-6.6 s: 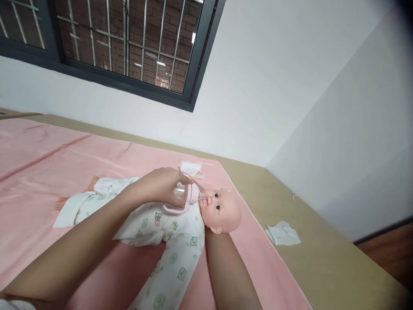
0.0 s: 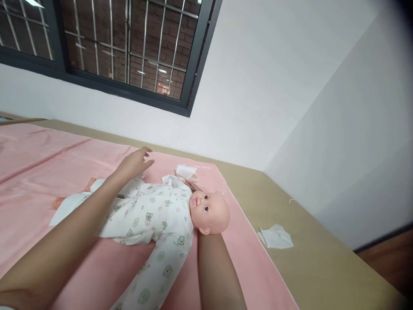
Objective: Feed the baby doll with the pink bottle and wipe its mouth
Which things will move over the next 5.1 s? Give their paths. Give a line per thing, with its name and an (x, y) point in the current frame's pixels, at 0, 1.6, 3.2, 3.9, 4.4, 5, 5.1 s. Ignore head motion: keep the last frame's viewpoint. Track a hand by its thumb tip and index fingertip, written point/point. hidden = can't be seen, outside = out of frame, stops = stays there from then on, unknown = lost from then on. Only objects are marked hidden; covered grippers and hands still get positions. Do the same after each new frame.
white tissue: (186, 171) (186, 171) (194, 173) (209, 178) (190, 183) stops
left hand: (154, 162)/(152, 154) (223, 196)/(222, 197) (197, 176)/(197, 171) (196, 171)/(202, 171) (187, 183)/(187, 169) (194, 181)/(196, 178) (196, 182)/(195, 181)

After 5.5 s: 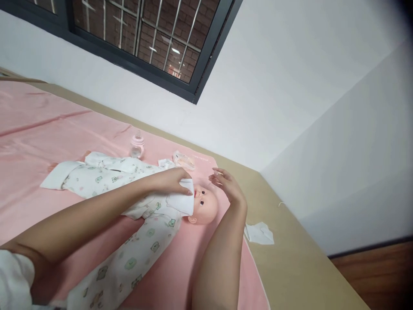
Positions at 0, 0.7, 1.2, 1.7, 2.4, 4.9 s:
white tissue: (183, 197) (185, 198) (188, 194) stops
left hand: (193, 194)/(183, 191) (190, 193)/(183, 191) (186, 187)/(186, 188) (187, 182)/(190, 185) (181, 186)/(192, 191) (186, 184)/(185, 189)
right hand: (214, 171)/(213, 168) (206, 178)/(203, 177) (205, 179)/(205, 179) stops

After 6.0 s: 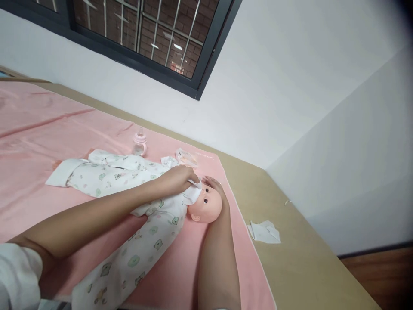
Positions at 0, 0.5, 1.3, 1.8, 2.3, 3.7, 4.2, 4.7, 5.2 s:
pink baby bottle: (140, 142) (140, 142) (140, 142) (140, 142) (140, 142) (139, 142) (140, 143) (137, 143) (155, 128)
white tissue: (193, 191) (190, 173) (185, 167) (200, 162) (186, 147) (186, 155) stops
clear bottle cap: hidden (215, 182) (215, 182) (215, 182) (215, 182) (215, 182) (215, 182) (223, 176) (234, 168)
left hand: (188, 181)/(195, 187) (187, 168)/(194, 172) (174, 142)/(182, 143) (131, 123)/(125, 114) (131, 132)/(126, 124) (139, 146)/(139, 130) (139, 150)/(139, 136) (140, 151)/(137, 136) (154, 137)/(157, 120)
right hand: (205, 177)/(206, 176) (222, 164)/(219, 157) (193, 160)/(193, 165) (205, 157)/(199, 154) (191, 152)/(189, 149) (216, 164)/(215, 161) (214, 177)/(227, 173) unknown

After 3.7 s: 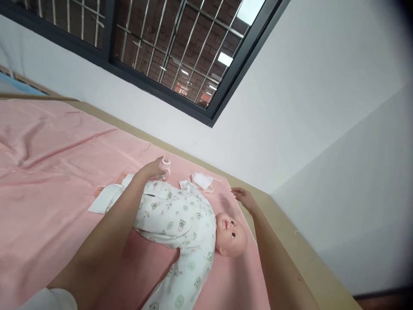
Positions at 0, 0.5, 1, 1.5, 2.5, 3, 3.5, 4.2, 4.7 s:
pink baby bottle: (163, 168) (163, 168) (161, 169) (189, 163) (219, 198) (220, 197) (218, 197) (216, 200) (216, 200)
clear bottle cap: (226, 204) (226, 204) (238, 203) (254, 202) (246, 203) (245, 201) (242, 200) (239, 201) (237, 199)
left hand: (165, 173)/(163, 156) (163, 176)/(163, 161) (164, 177)/(162, 161) (189, 172)/(192, 156) (216, 210)/(235, 185) (218, 208)/(236, 183) (217, 206)/(230, 189) (212, 208)/(214, 200) (213, 207)/(214, 200)
right hand: (233, 193)/(231, 190) (230, 206)/(240, 201) unknown

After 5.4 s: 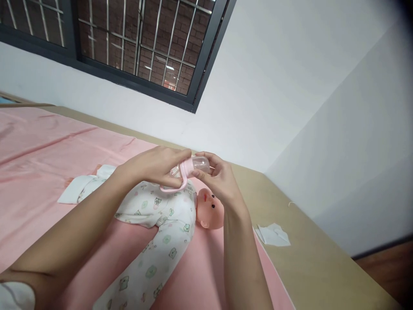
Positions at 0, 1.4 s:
pink baby bottle: (182, 170) (225, 189)
clear bottle cap: (201, 164) (234, 180)
left hand: (177, 177)/(180, 168) outside
right hand: (190, 170)/(195, 156) (230, 178)/(235, 171)

